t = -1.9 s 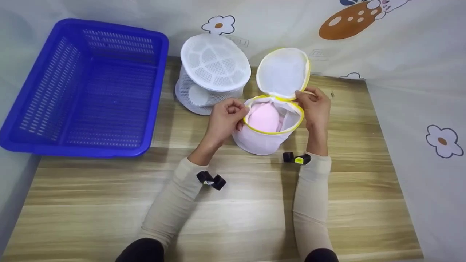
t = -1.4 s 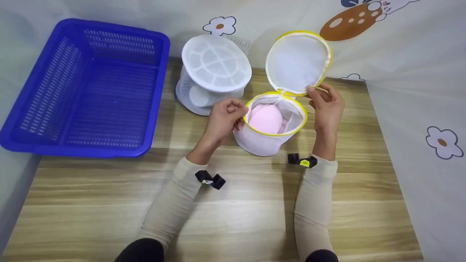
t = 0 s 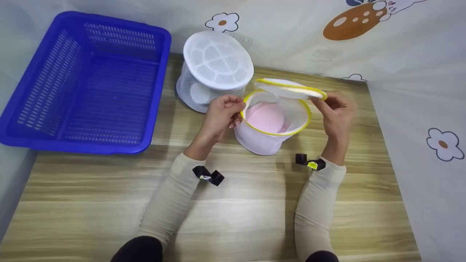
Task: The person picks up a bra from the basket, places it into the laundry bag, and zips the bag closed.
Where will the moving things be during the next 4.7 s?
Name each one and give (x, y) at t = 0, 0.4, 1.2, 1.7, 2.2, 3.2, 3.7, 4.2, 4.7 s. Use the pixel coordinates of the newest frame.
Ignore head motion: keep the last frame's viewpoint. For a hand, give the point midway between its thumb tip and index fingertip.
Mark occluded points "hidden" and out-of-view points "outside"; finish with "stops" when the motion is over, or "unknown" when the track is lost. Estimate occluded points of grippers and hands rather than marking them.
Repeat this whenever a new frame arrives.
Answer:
white mesh laundry bag with yellow zipper: (271, 120) (273, 121) (275, 124) (276, 124) (273, 127) (260, 134) (256, 138) (258, 137) (260, 135)
left hand: (241, 106) (242, 106) (246, 118) (248, 117) (249, 122) (244, 105) (243, 107) (237, 112) (238, 111)
right hand: (312, 98) (308, 103) (302, 109) (296, 98) (285, 106) (262, 110) (257, 114) (259, 111) (265, 108)

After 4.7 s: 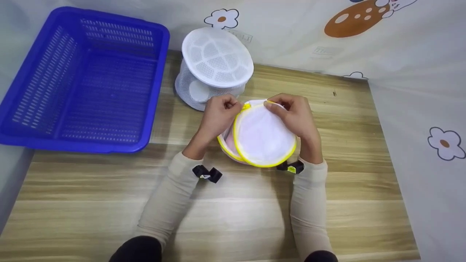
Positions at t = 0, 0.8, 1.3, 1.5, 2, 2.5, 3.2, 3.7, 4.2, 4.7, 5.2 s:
white mesh laundry bag with yellow zipper: (260, 134) (261, 133) (262, 132) (264, 131) (265, 130) (265, 130) (266, 128) stops
right hand: (265, 106) (267, 105) (269, 104) (271, 103) (273, 102) (275, 102) (277, 101) stops

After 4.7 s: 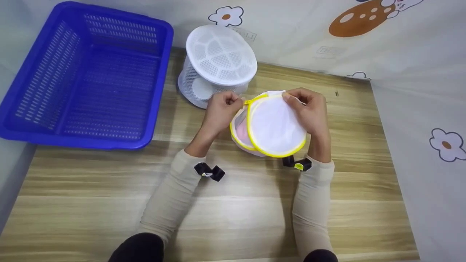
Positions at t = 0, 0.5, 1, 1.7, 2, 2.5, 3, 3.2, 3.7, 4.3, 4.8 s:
white mesh laundry bag with yellow zipper: (270, 124) (271, 124) (271, 123) (273, 121) (273, 121) (274, 120) (273, 118) (274, 117) (274, 117) (264, 122) (261, 130)
right hand: (282, 98) (282, 98) (285, 97) (288, 95) (288, 94) (289, 93) (293, 92) (293, 91) (293, 91) (279, 98) (266, 104)

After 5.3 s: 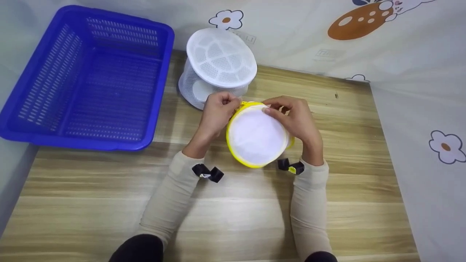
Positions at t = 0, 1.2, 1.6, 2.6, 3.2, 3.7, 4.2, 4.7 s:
right hand: (261, 111) (263, 105) (253, 109) (252, 108) (254, 108) (257, 106) (262, 105) (263, 104)

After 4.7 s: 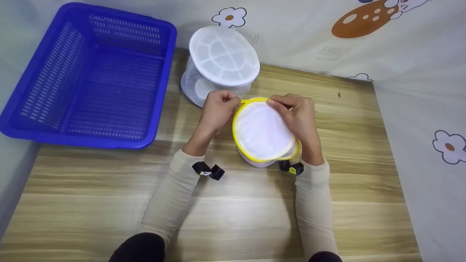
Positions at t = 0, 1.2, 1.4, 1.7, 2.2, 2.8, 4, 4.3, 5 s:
white mesh laundry bag with yellow zipper: (264, 132) (267, 130) (268, 130) (268, 129) (269, 128) (270, 127) stops
right hand: (266, 103) (272, 100) (272, 101) (273, 100) (276, 99) (277, 98) (279, 97) (280, 96) (283, 95)

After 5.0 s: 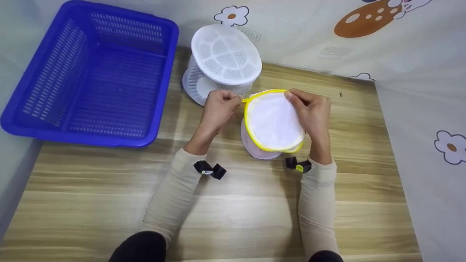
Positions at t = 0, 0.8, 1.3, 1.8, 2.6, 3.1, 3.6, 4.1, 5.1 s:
white mesh laundry bag with yellow zipper: (272, 124) (273, 123) (272, 123) (272, 121) (259, 128) (258, 132) (259, 131) (261, 130) (263, 129)
right hand: (285, 94) (287, 93) (287, 92) (287, 93) (269, 101) (268, 103) (273, 100) (276, 98) (278, 98)

